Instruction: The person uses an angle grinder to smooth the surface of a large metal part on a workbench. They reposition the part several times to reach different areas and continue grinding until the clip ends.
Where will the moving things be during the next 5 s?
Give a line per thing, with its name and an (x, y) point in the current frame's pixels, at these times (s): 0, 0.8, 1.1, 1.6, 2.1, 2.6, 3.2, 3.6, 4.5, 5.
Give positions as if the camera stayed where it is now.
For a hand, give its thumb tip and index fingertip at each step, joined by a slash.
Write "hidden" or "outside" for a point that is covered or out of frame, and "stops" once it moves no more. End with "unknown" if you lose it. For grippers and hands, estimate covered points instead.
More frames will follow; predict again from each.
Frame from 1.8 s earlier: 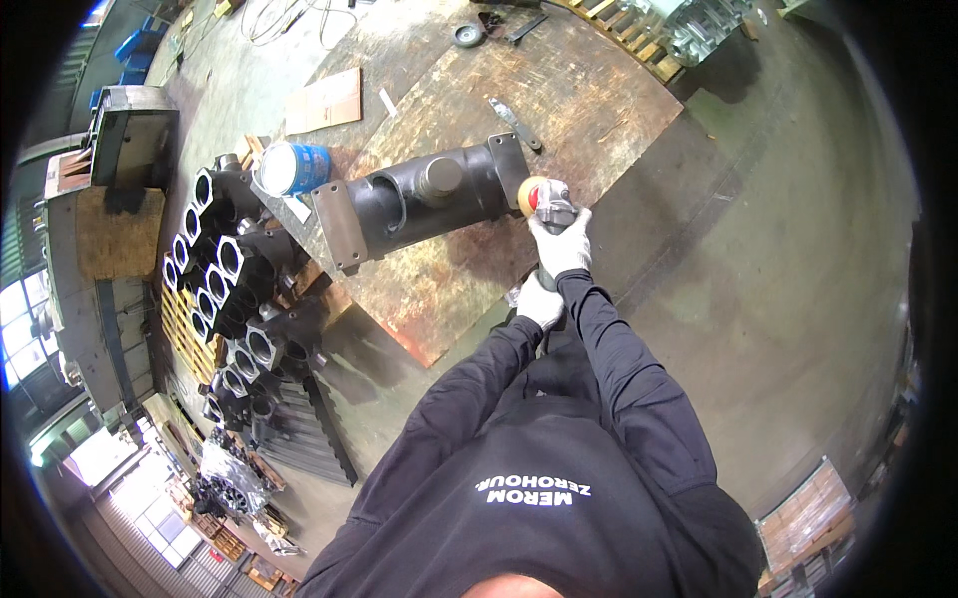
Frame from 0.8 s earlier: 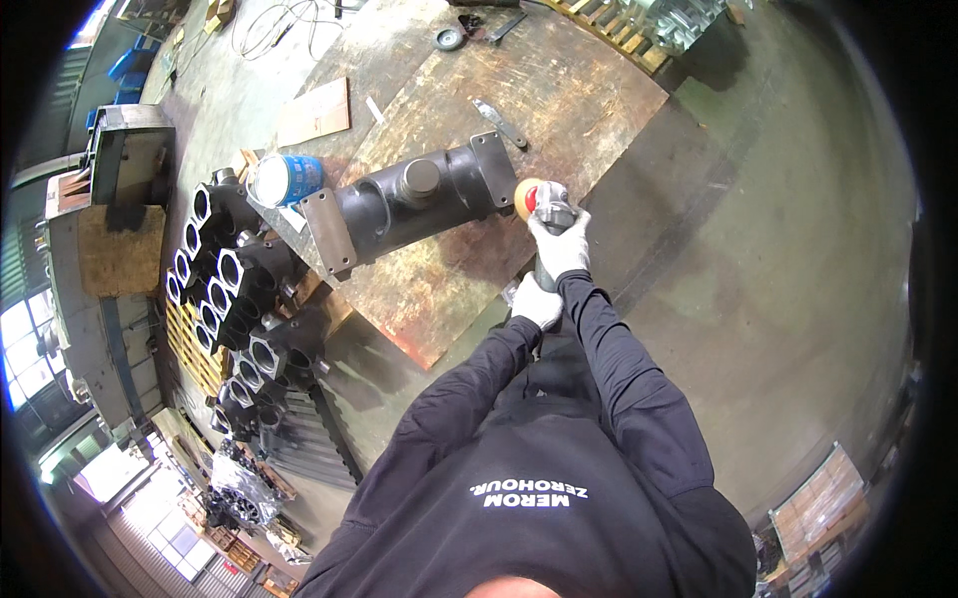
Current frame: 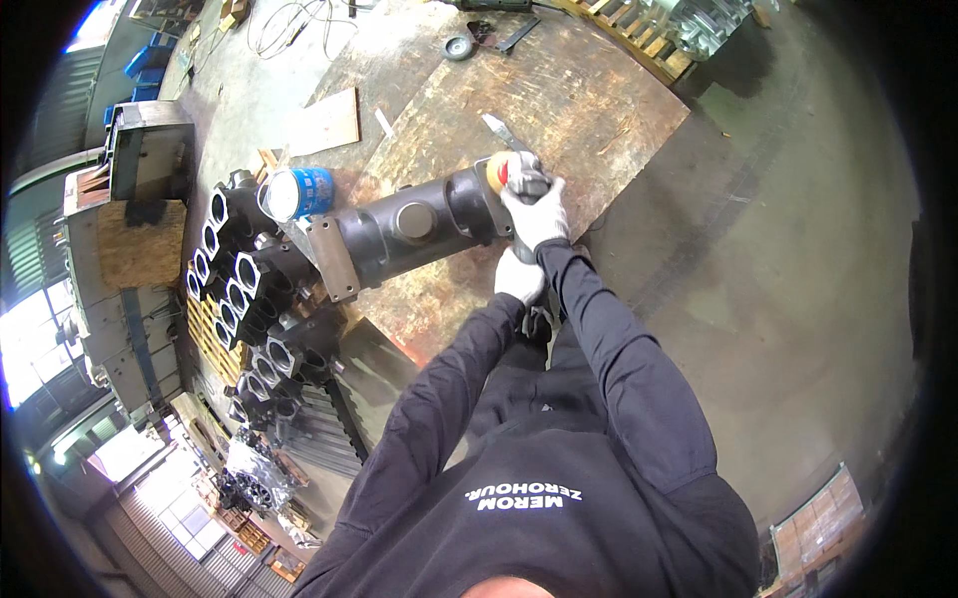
angle grinder with wire cup brush: (527, 182) (514, 180) (530, 198) (541, 242) (547, 237) (567, 232) (537, 197) (544, 222) (493, 193) (488, 185)
left hand: (541, 258)/(529, 253) (545, 254)/(534, 246) (550, 270)/(538, 260) (555, 313)/(545, 297) (550, 308)/(540, 293) (562, 304)/(552, 293) (553, 268)/(538, 261) (560, 297)/(544, 289) (557, 288)/(530, 266) (562, 271)/(533, 254)
right hand: (504, 194)/(550, 179) (489, 202)/(538, 174) (503, 214)/(548, 188) (514, 256)/(559, 234) (522, 249)/(566, 230) (537, 240)/(581, 230) (514, 209)/(559, 191) (520, 236)/(564, 217) (458, 235)/(513, 173) (457, 229)/(507, 165)

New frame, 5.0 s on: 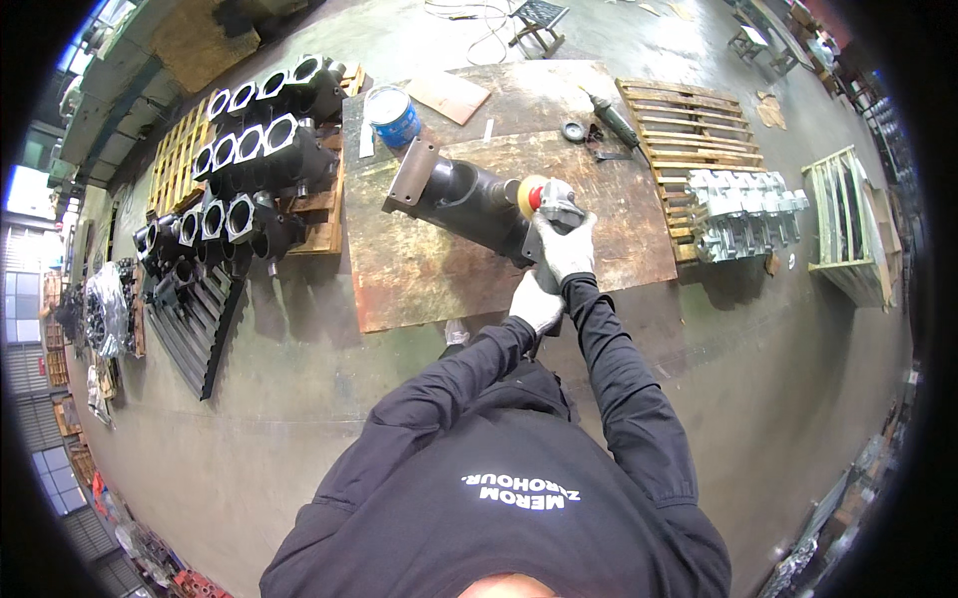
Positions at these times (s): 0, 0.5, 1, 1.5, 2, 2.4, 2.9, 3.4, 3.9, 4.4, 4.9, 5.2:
angle grinder with wire cup brush: (561, 212) (547, 206) (508, 193) (413, 212) (511, 164) (662, 296) (655, 300) (650, 301) (623, 277) (598, 268) (547, 306) (505, 309)
large dark cylindrical metal casting: (469, 202) (469, 202) (469, 202) (469, 202) (469, 202) (469, 202) (454, 217) (434, 220) (433, 224) (441, 220) (447, 214) (443, 210)
left hand: (559, 295)/(542, 277) (556, 289)/(541, 275) (527, 280)/(507, 260) (426, 286)/(423, 269) (477, 275)/(466, 228) (418, 173)/(391, 161) (418, 160)/(382, 164) (379, 179)/(361, 195) (371, 251)/(375, 283) (403, 277)/(429, 280) (446, 284)/(467, 299) (507, 393)/(497, 369)
right hand: (534, 217)/(580, 211) (527, 216)/(571, 202) (475, 206)/(527, 185) (388, 235)/(433, 201) (459, 175)/(532, 156) (630, 291)/(681, 298) (634, 299)/(670, 298) (628, 302)/(663, 303) (601, 281)/(638, 274) (575, 278)/(612, 260) (514, 319)/(570, 297) (470, 322)/(519, 296)

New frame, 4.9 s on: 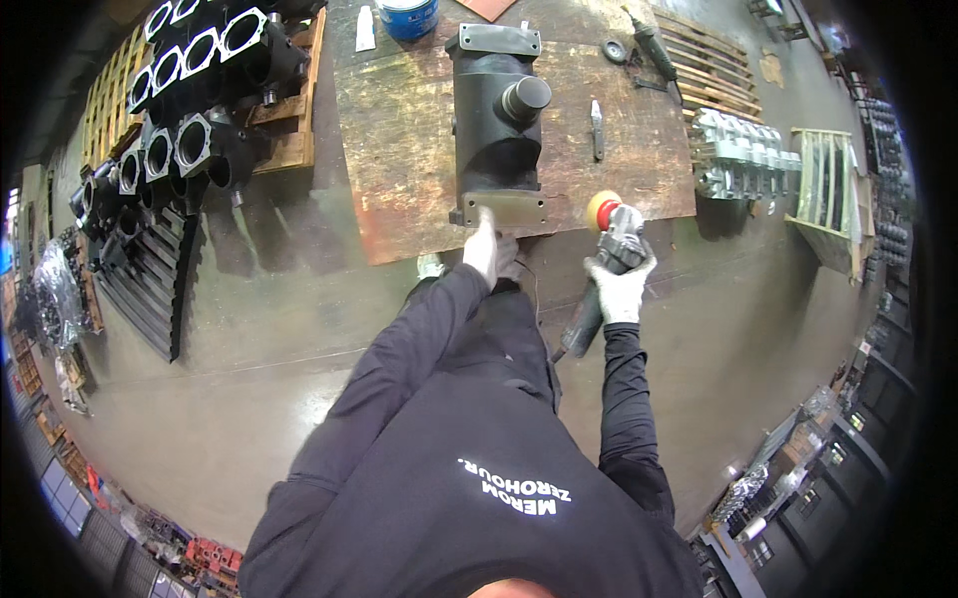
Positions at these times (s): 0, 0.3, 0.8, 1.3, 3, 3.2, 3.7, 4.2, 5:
angle grinder with wire cup brush: (621, 250) (574, 248) (549, 230) (525, 219) (493, 242) (505, 243) (517, 234) (539, 229) (523, 226)
left hand: (494, 212)/(511, 228) (572, 340)/(548, 308) (556, 297)/(547, 282) (534, 280)/(533, 269) (495, 291)/(506, 276) (502, 296)/(514, 282) (514, 289)/(523, 273) (534, 285)/(537, 272) (528, 289)/(526, 273)
right hand: (588, 262)/(642, 242) (545, 266)/(600, 239) (520, 244)/(572, 229) (496, 237)/(545, 218) (460, 256)/(511, 229) (470, 259)/(522, 236) (484, 254)/(534, 232) (510, 245)/(558, 230) (493, 240)/(543, 222)

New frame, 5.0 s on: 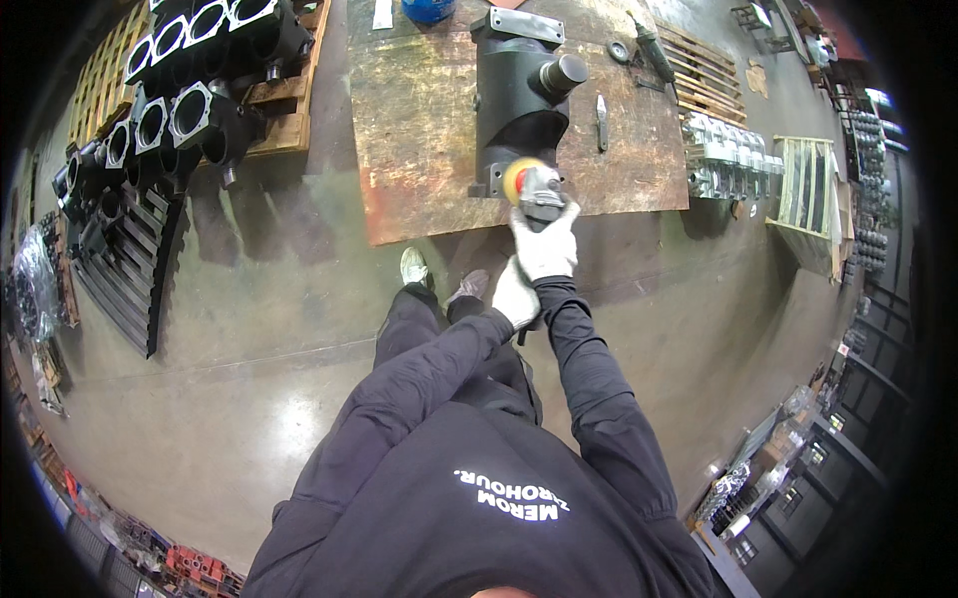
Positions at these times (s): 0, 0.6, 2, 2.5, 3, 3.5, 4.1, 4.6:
angle grinder with wire cup brush: (542, 203) (535, 203) (576, 208) (584, 195) (572, 191) (531, 219) (543, 225) (558, 217)
left hand: (542, 269)/(538, 254) (532, 267)/(538, 252) (557, 281)/(548, 257) (576, 261)/(571, 255) (578, 263)/(569, 251) (514, 291)/(507, 274) (514, 293)/(510, 271) (524, 286)/(526, 265)
right hand: (518, 212)/(565, 198) (514, 212)/(560, 195) (558, 213)/(598, 208) (561, 201)/(603, 199) (548, 199)/(595, 193) (510, 224)/(556, 219) (526, 229)/(563, 229) (546, 224)/(583, 223)

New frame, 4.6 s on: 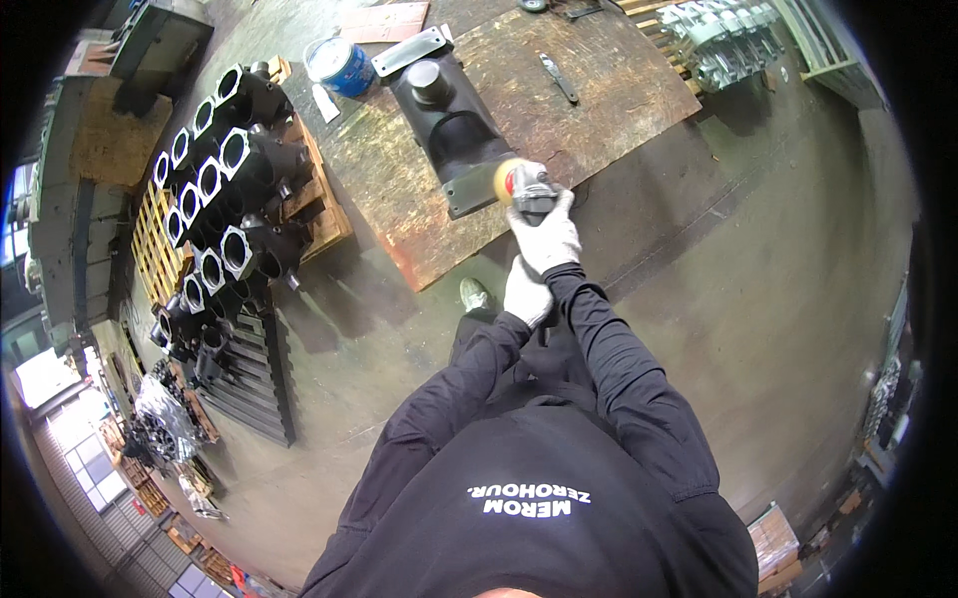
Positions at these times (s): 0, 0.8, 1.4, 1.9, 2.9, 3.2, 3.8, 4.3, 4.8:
angle grinder with wire cup brush: (534, 196) (477, 218) (509, 200) (513, 191) (524, 198) (517, 183) (542, 158) (561, 178) (539, 173)
left hand: (542, 275)/(538, 254) (503, 293)/(487, 274) (533, 263)/(529, 246) (527, 258)/(530, 236) (546, 261)/(546, 245) (531, 241)/(542, 228) (582, 225)/(571, 219) (566, 259)/(543, 240) (559, 245)/(540, 232)
right hand: (512, 212)/(557, 190) (452, 235)/(499, 208) (483, 219)/(531, 193) (481, 211)/(526, 183) (487, 218)/(533, 191) (492, 203)/(536, 174) (514, 178)/(561, 151) (535, 189)/(583, 178) (505, 187)/(561, 170)

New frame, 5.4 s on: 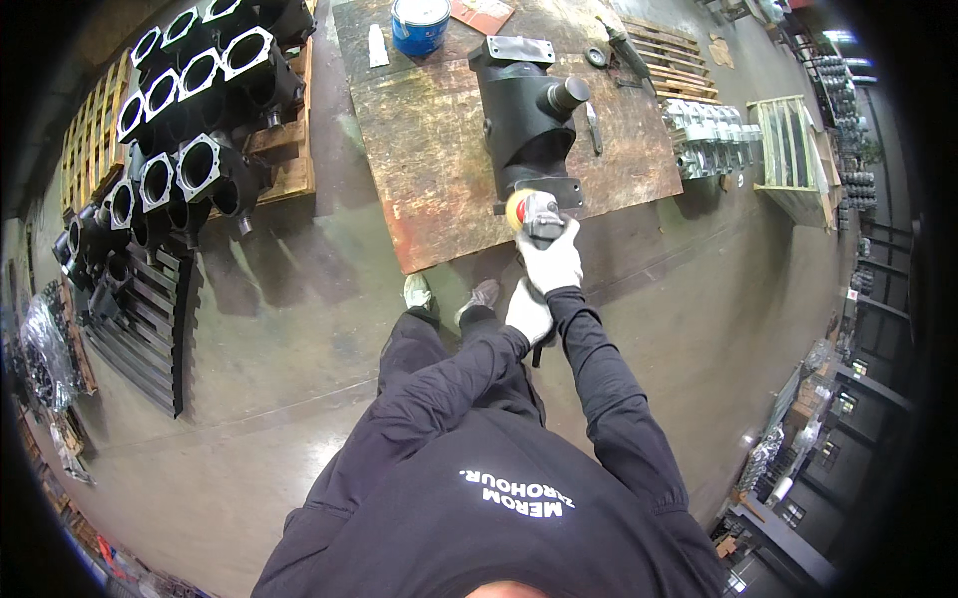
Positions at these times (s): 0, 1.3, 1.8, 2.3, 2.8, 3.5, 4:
angle grinder with wire cup brush: (543, 224) (614, 113) (607, 93) (613, 95) (609, 97) (601, 109) (596, 90)
left hand: (558, 292)/(549, 279) (629, 197)/(612, 176) (633, 162)/(620, 149) (637, 168)/(627, 157) (625, 167)/(609, 153) (627, 170)/(613, 163) (630, 149)/(611, 135)
right hand: (522, 236)/(565, 217) (596, 133)/(638, 113) (592, 109)/(635, 90) (601, 115)/(632, 92) (603, 117)/(635, 94) (589, 126)/(616, 107) (583, 108)/(612, 88)

